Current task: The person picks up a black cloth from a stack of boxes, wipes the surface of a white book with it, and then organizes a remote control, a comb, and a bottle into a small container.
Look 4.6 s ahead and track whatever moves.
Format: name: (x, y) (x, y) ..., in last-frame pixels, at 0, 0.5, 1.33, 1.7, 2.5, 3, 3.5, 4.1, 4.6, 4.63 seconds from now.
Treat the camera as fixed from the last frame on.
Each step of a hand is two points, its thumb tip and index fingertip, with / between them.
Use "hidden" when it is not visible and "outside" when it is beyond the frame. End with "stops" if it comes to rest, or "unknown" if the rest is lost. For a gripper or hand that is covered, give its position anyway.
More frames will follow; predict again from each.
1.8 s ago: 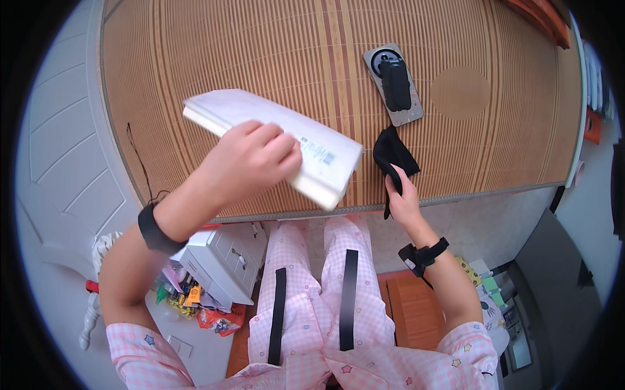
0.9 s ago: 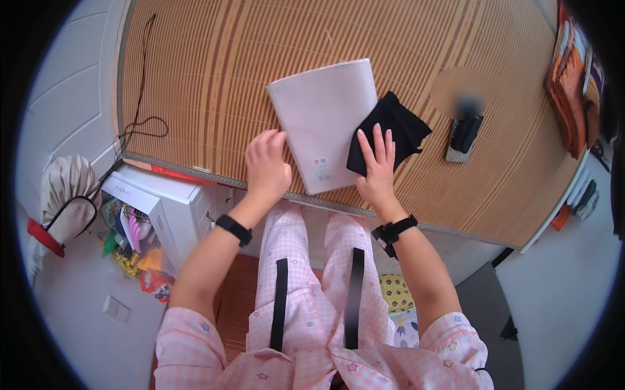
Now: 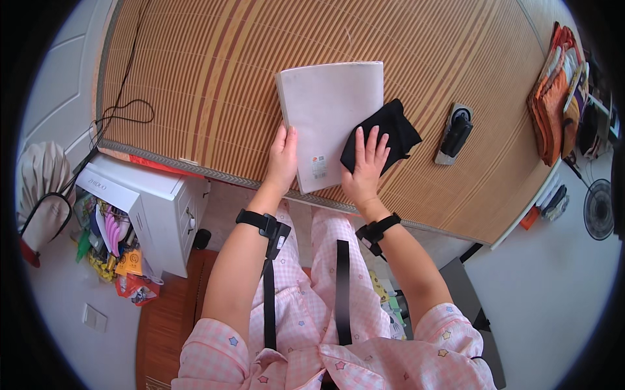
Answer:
white book: (329, 123) (324, 128) (338, 119) (347, 136) (335, 126) (325, 124) (342, 122) (169, 105) (147, 96) (146, 94)
black cloth: (387, 133) (370, 75) (339, 119) (324, 81) (336, 174) (389, 141) (383, 175) (240, 113) (203, 113) (201, 113)
left hand: (292, 128)/(295, 118) (296, 129)/(292, 112) (296, 124)/(291, 109) (289, 123)/(291, 111) (289, 120)/(291, 105) (298, 125)/(286, 107) (313, 132)/(301, 126) (176, 136)/(168, 127) (147, 125)/(136, 101) (146, 125)/(135, 100)
right hand: (344, 166)/(357, 129) (341, 112)/(342, 71) (318, 161)/(306, 125) (295, 119)/(284, 84) (338, 210)/(316, 194) (387, 154)/(400, 128) (378, 210)/(376, 184) (245, 115)/(241, 90) (201, 114)/(199, 94) (198, 114)/(197, 94)

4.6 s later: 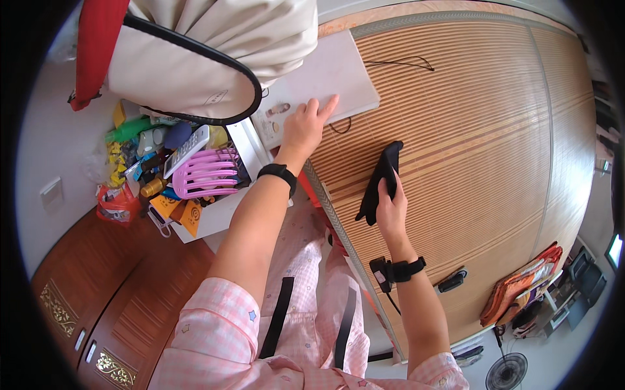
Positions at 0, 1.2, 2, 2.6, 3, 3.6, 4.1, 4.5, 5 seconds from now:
black cloth: (381, 180) (329, 238) (288, 134) (269, 122) (279, 117) (301, 156) (269, 113) (270, 110) (281, 138)
white box of toiletries: (190, 158) (190, 158) (190, 158) (184, 145) (192, 145) (209, 155) (197, 158) (206, 151) (213, 169)
left hand: (315, 120)/(336, 98) (238, 223)/(242, 223) (217, 194)/(220, 192) (223, 196)/(219, 192) (230, 205)/(220, 192) (239, 228)/(227, 212) (212, 213)/(220, 205) (220, 198)/(216, 183) (232, 216)/(218, 194)
right hand: (381, 181)/(388, 166) (341, 230)/(343, 214) (269, 131)/(292, 128) (261, 126)/(263, 114) (276, 124)/(272, 111) (290, 157)/(292, 144) (258, 119)/(259, 101) (261, 122)/(263, 104) (276, 143)/(265, 116)

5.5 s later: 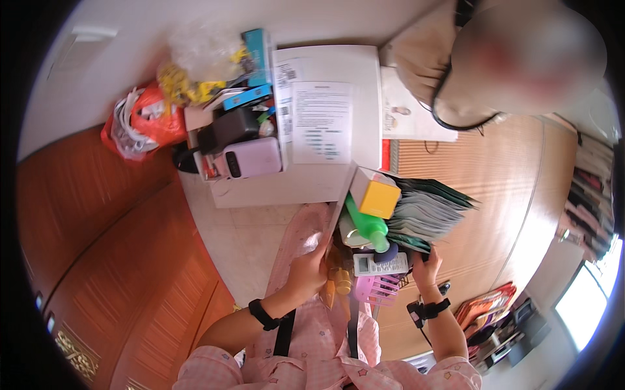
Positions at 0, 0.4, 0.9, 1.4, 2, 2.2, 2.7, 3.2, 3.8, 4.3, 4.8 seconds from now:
black cloth: (425, 255) (424, 279) (440, 279) (447, 278) (452, 288) (457, 302) (440, 303) (441, 303) (433, 306) (433, 277) (458, 250)
white box of toiletries: (383, 234) (421, 251) (450, 256) (469, 252) (476, 262) stops
white remote control: (381, 263) (381, 263) (381, 263) (381, 263) (381, 263) (381, 263) (448, 246) (453, 234) (438, 275) (412, 148) (390, 226)
dark blue makeup sponge: (386, 252) (386, 252) (386, 252) (386, 252) (386, 252) (386, 252) (467, 240) (471, 245) (477, 286) (457, 182) (479, 177)
left hand: (329, 261)/(329, 235) (377, 247)/(393, 233) (433, 236)/(440, 229) (467, 233)/(473, 226) (471, 277)/(477, 276) (467, 267)/(471, 267) (471, 267)/(477, 262) (469, 263)/(470, 263) (471, 296)/(480, 298) (452, 192)/(455, 192) (442, 259)/(454, 262)
right hand: (415, 250)/(419, 241) (423, 274)/(429, 268) (439, 277)/(448, 272) (461, 271)/(465, 267) (456, 292)/(454, 289) (458, 310)/(456, 305) (440, 313)/(438, 304) (440, 312)/(440, 303) (435, 313)/(433, 306) (436, 284)/(432, 276) (458, 256)/(453, 246)

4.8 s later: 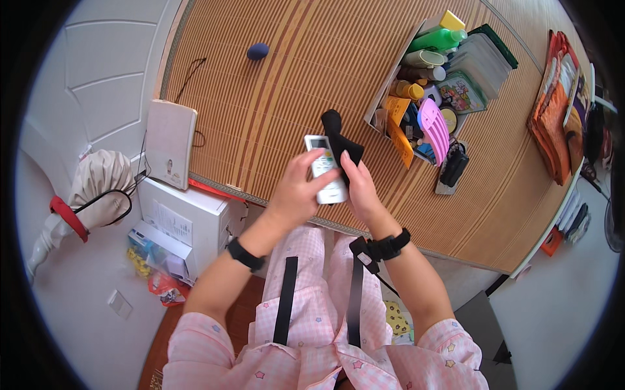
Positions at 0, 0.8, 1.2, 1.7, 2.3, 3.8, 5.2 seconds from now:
black cloth: (341, 143) (346, 133) (339, 136) (338, 140) (362, 194) (360, 167) (349, 183)
white remote control: (325, 169) (330, 153) (327, 194) (323, 174) (321, 161) (342, 174) (248, 92)
left hand: (318, 187)/(336, 172) (319, 147)/(329, 131) (319, 162)/(327, 150) (313, 154)/(328, 141) (299, 147)/(325, 146) (347, 179)/(337, 162) (265, 89)/(230, 94)
right hand: (344, 153)/(329, 148) (331, 180)/(337, 146) (322, 165)/(322, 141) (323, 167)/(329, 141) (376, 189)/(357, 185) (376, 157)/(348, 152) (351, 185)/(350, 169)

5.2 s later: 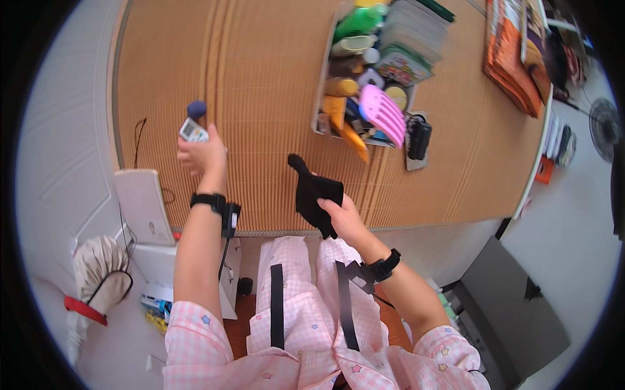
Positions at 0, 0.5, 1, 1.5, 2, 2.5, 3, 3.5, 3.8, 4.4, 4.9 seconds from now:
black cloth: (316, 195) (388, 191) (388, 167) (393, 172) (446, 180) (421, 178) (422, 176) (428, 188) (442, 179) (397, 215) (374, 206)
pink wide-tooth comb: (383, 114) (385, 118) (372, 120) (370, 120) (401, 155) (408, 165) (414, 173) (406, 164) (423, 174) (364, 196) (359, 197)
left hand: (211, 127)/(181, 143) (382, 118)/(369, 79) (377, 113)/(357, 96) (368, 96)/(363, 101) (402, 183)/(394, 156) (401, 209)/(403, 188) (404, 194)/(398, 182) (398, 184)/(390, 182) (407, 192)/(396, 192) (375, 186)/(375, 178) (371, 206)/(372, 195)
right hand: (319, 197)/(314, 180) (400, 189)/(391, 181) (399, 163)/(387, 157) (405, 164)/(392, 161) (435, 216)/(435, 187) (402, 217)/(404, 190) (457, 170)/(437, 156) (459, 179)/(432, 159) (442, 185)/(428, 173) (392, 213)/(388, 197) (383, 191)/(353, 188)

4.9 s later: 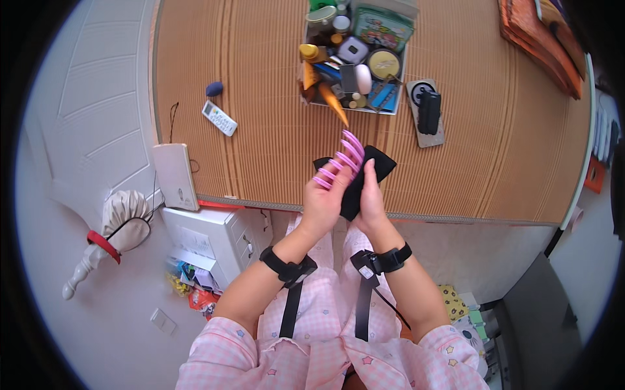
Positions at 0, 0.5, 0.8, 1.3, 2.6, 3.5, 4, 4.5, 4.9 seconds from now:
black cloth: (363, 175) (336, 167) (307, 168) (293, 142) (401, 157) (286, 119) (255, 117) (358, 181) (358, 166)
pink wide-tooth comb: (341, 162) (299, 165) (261, 154) (255, 103) (235, 92) stops
metal hair clip: (387, 92) (387, 92) (387, 92) (387, 92) (401, 95) (244, 94) (221, 101) stops
orange tube: (334, 103) (334, 103) (334, 103) (334, 103) (334, 103) (334, 103) (334, 103) (334, 103) (317, 109)
left hand: (346, 168)/(352, 160) (308, 175)/(303, 167) (257, 156)/(254, 144) (251, 101)/(242, 95) (390, 105)/(388, 100) (242, 97)/(238, 95) (222, 107)/(207, 107) (358, 126)/(329, 109) (322, 124)/(310, 112)
right hand: (372, 159)/(341, 156) (338, 154)/(329, 158) (307, 151)/(315, 149) (287, 131)/(296, 121) (402, 152)/(400, 150) (293, 99)/(299, 100) (253, 112)/(256, 107) (351, 178)/(350, 173) (365, 166)/(359, 165)

